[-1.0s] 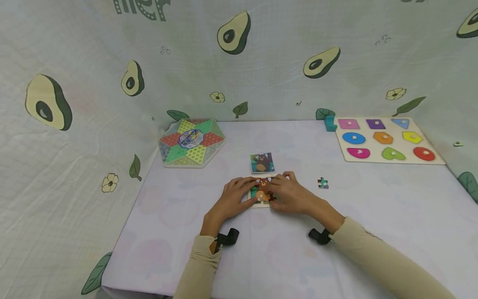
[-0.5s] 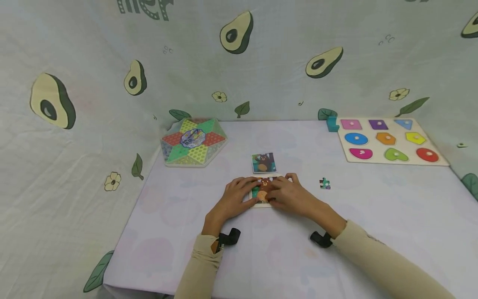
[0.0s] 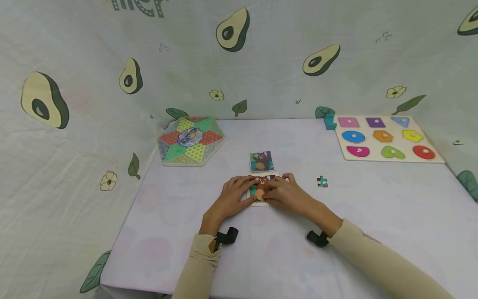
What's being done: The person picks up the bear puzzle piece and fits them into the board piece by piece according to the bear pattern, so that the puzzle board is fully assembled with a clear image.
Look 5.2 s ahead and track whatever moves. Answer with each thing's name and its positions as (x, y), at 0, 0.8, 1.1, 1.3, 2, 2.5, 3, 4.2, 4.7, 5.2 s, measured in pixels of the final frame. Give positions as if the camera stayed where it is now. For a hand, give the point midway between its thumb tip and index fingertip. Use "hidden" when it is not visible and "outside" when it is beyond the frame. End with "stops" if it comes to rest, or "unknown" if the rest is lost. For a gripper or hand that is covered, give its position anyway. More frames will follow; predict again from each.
small teal jigsaw piece: (322, 181) (322, 181) (322, 181) (324, 179) (324, 182) (324, 181) (317, 185) (299, 189) (294, 188) (296, 187)
right hand: (267, 203) (298, 185) (318, 182) (323, 182) (328, 185) (328, 183) (320, 188) (302, 193) (297, 191) (298, 189)

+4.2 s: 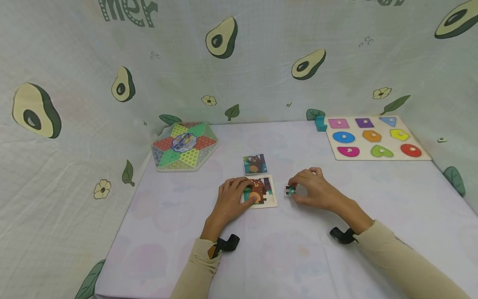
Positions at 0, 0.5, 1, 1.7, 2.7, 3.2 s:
small teal jigsaw piece: (291, 190) (285, 189) (288, 188) (280, 192) (269, 197) (267, 199)
right hand: (294, 193) (289, 192) (290, 190) (282, 194) (271, 199) (271, 203)

